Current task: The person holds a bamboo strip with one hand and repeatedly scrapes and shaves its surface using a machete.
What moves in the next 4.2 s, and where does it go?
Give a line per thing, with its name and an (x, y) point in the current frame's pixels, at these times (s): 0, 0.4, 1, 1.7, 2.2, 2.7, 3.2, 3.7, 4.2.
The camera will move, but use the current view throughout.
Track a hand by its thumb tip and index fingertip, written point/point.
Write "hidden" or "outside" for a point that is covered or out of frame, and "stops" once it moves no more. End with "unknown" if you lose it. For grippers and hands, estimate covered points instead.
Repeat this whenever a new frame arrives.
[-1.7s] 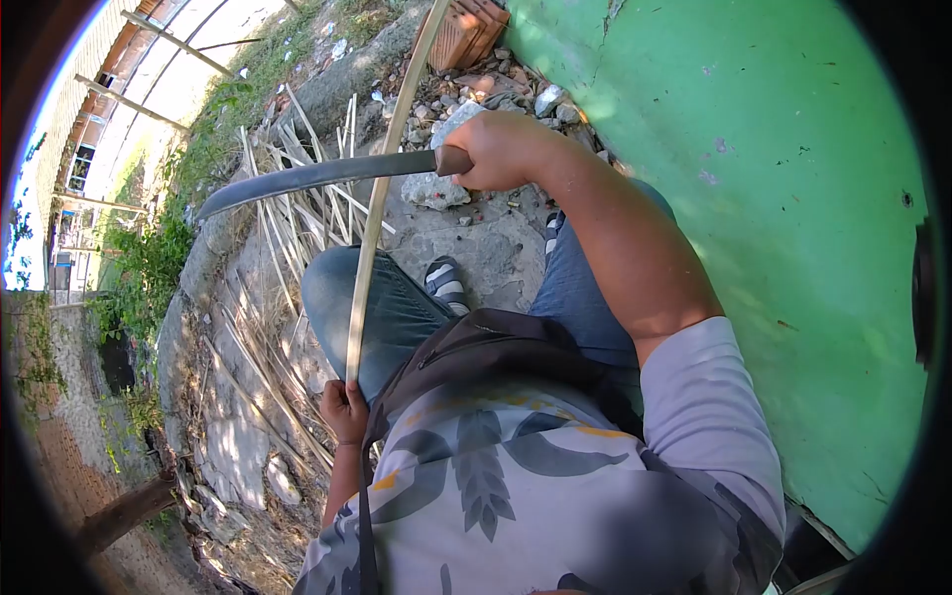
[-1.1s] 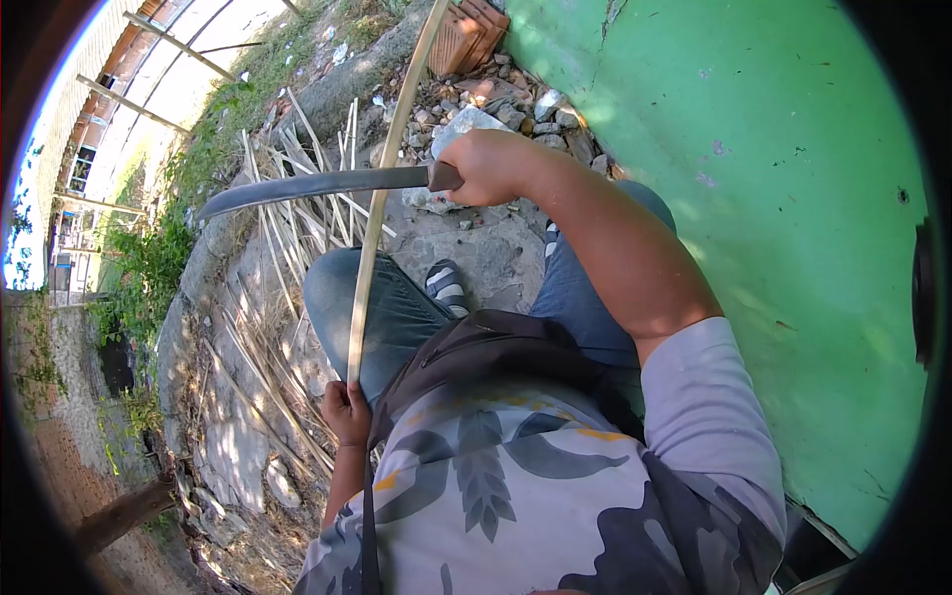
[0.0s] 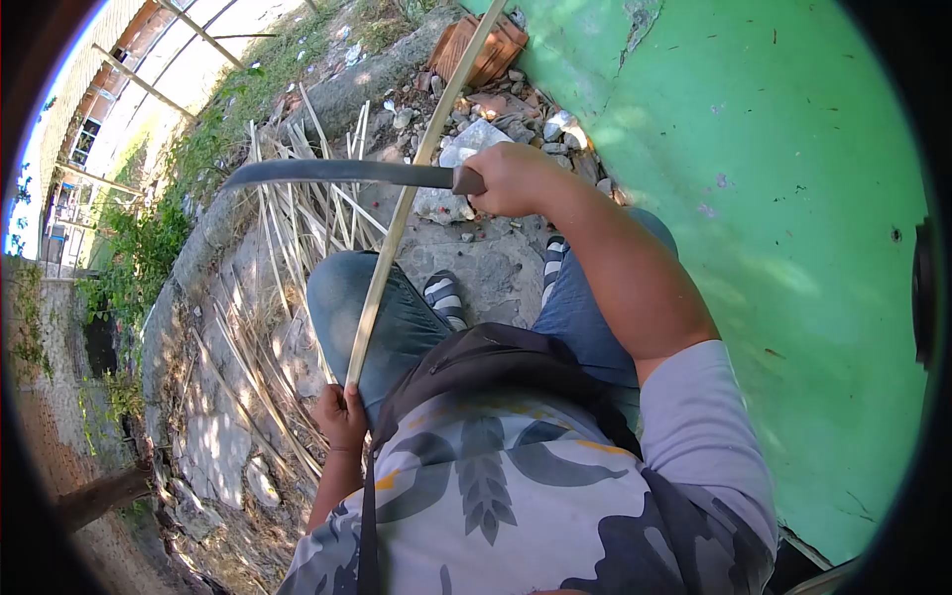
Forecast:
machete with wooden handle: (361, 171) (432, 81) (372, 167) (380, 147) (345, 213) (382, 131) (397, 122) (349, 229) (359, 175)
long flat bamboo strip: (408, 195) (420, 179) (425, 162) (421, 172) (421, 153) (422, 167) (420, 178) (417, 152) (416, 156)
right hand: (478, 200)/(472, 189) (500, 148)/(508, 139) (482, 191)/(492, 174) (490, 185)/(493, 172) (470, 216)/(469, 202) (483, 182)/(485, 171) (487, 177)/(490, 165) (468, 219)/(465, 207) (470, 202)/(470, 189)

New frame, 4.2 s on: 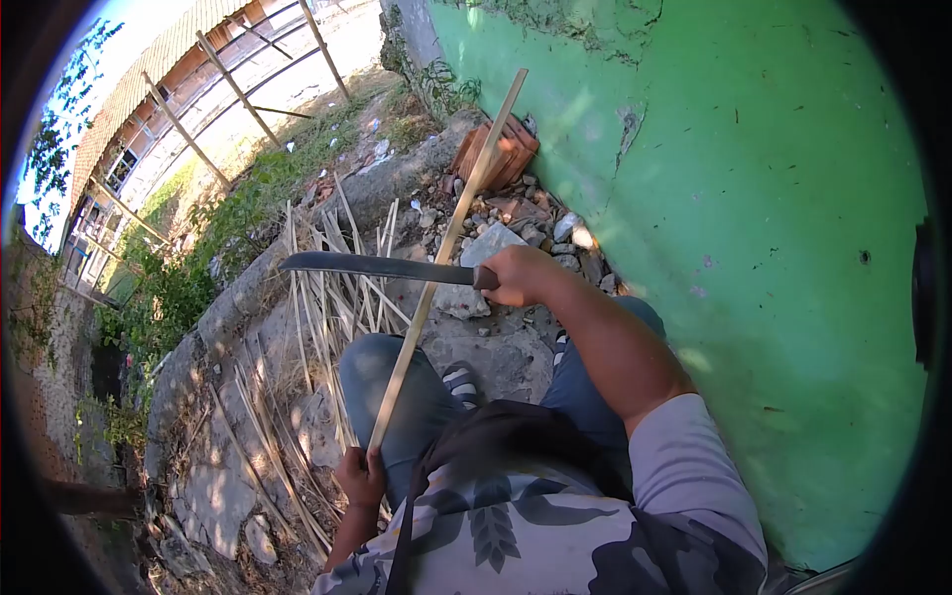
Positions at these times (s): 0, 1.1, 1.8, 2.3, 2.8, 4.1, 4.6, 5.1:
machete with wooden handle: (397, 268) (406, 271) (393, 296) (391, 292) (405, 266) (399, 280) (389, 264) (422, 228)
right hand: (488, 296)/(488, 285) (495, 295)/(496, 283) (486, 311)/(484, 299) (486, 311)/(482, 301) (495, 291)/(495, 283) (493, 295)/(491, 285) (485, 295)/(487, 286) (500, 276)/(501, 266)

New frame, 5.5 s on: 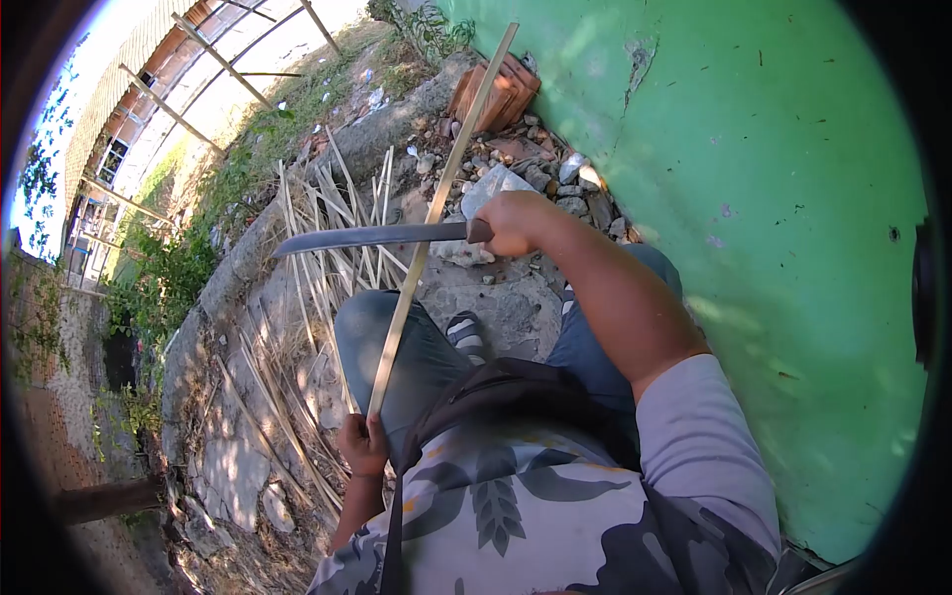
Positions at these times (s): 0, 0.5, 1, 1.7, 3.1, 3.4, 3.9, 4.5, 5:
machete with wooden handle: (388, 234) (378, 256) (388, 208) (387, 206) (377, 253) (402, 211) (382, 248) (384, 215) (388, 234)

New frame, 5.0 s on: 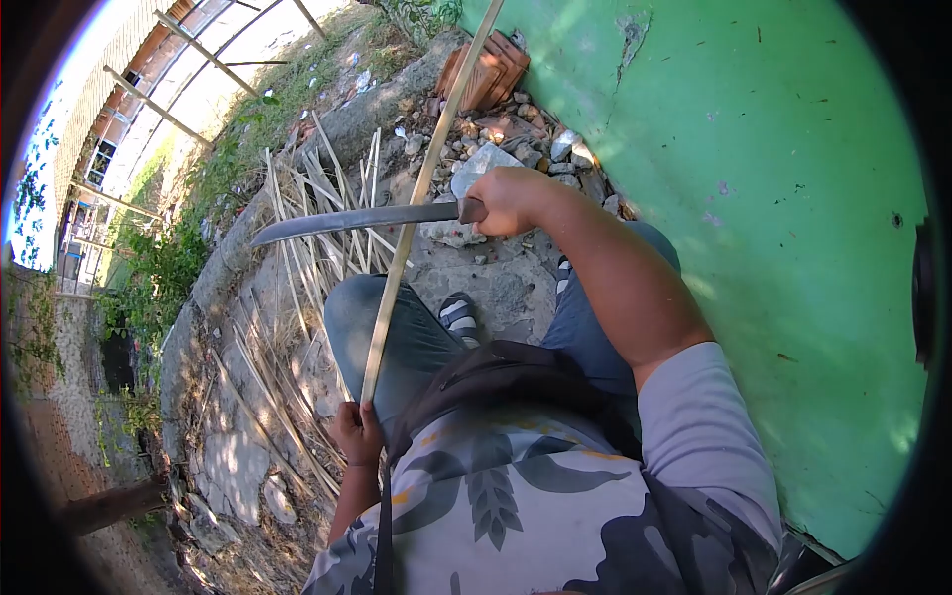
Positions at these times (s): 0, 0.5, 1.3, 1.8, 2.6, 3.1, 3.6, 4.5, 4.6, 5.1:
machete with wooden handle: (373, 217) (393, 162) (372, 211) (387, 183) (383, 201) (367, 227) (370, 213) (399, 154) (384, 180) (374, 206)
right hand: (481, 228)/(477, 215) (490, 209)/(491, 199) (482, 234)/(476, 224) (487, 219)/(489, 205) (489, 223)/(490, 210) (481, 239)/(478, 225) (483, 231)/(481, 218) (493, 198)/(494, 186) (487, 214)/(487, 202) (483, 229)/(480, 217)

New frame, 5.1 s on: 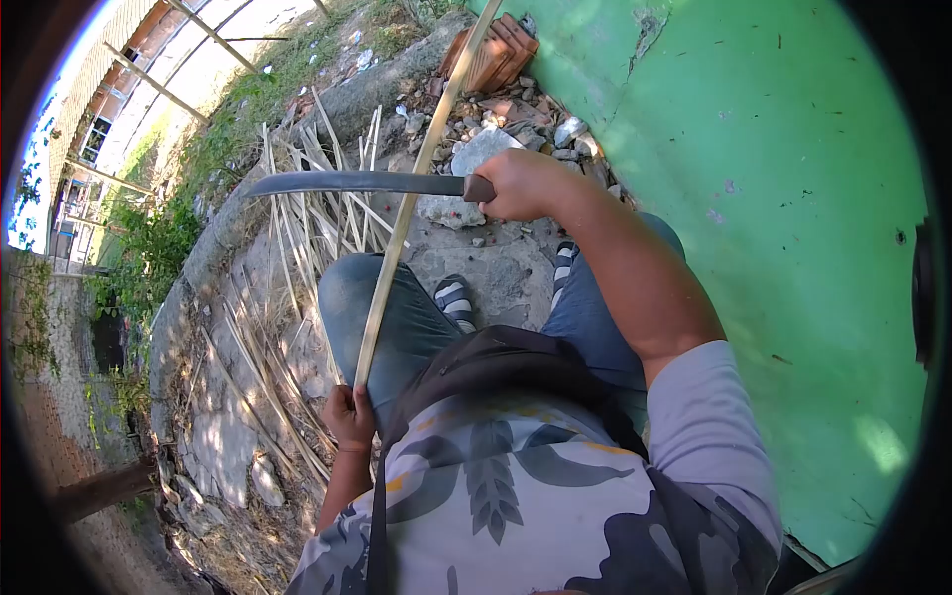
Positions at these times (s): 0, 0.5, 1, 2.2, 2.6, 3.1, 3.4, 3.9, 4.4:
machete with wooden handle: (376, 181) (398, 140) (398, 137) (371, 223) (384, 147) (367, 214) (377, 187) (369, 185) (363, 188)
right hand: (489, 211)/(486, 198) (491, 193)/(488, 181) (490, 185)/(489, 171) (483, 219)/(480, 206) (487, 199)/(485, 183) (482, 219)/(477, 204) (484, 211)/(482, 196) (483, 211)/(481, 198) (477, 217)/(479, 203)

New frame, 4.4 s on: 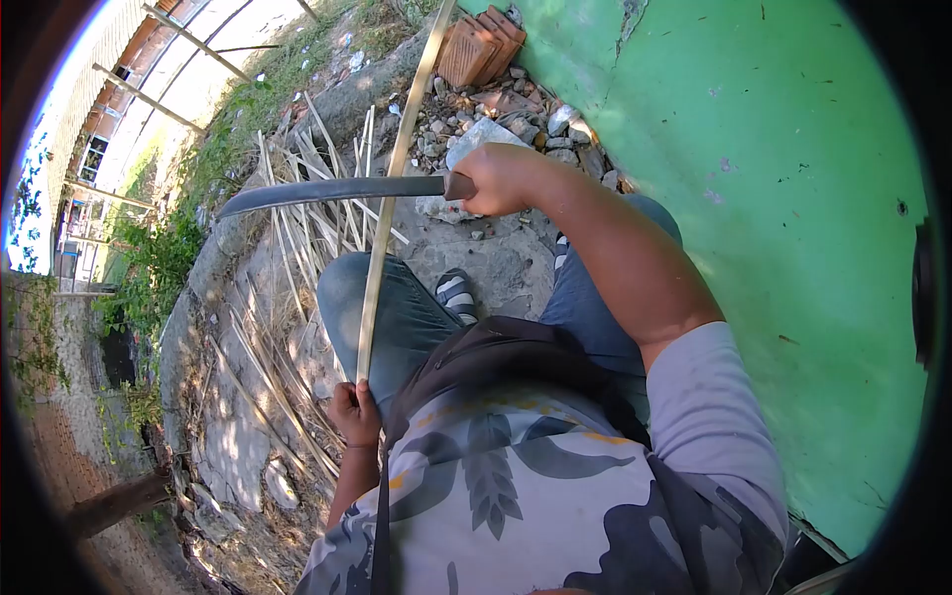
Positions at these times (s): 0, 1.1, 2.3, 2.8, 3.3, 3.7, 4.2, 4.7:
machete with wooden handle: (353, 187) (361, 206) (354, 208) (351, 209) (350, 208) (364, 208) (366, 211) (360, 251)
right hand: (467, 209)/(468, 195) (473, 207)/(466, 198) (467, 213)/(465, 197) (463, 215)/(467, 199) (462, 217)/(467, 199) (478, 191)/(475, 182) (486, 206)/(475, 198) (474, 230)/(465, 220)

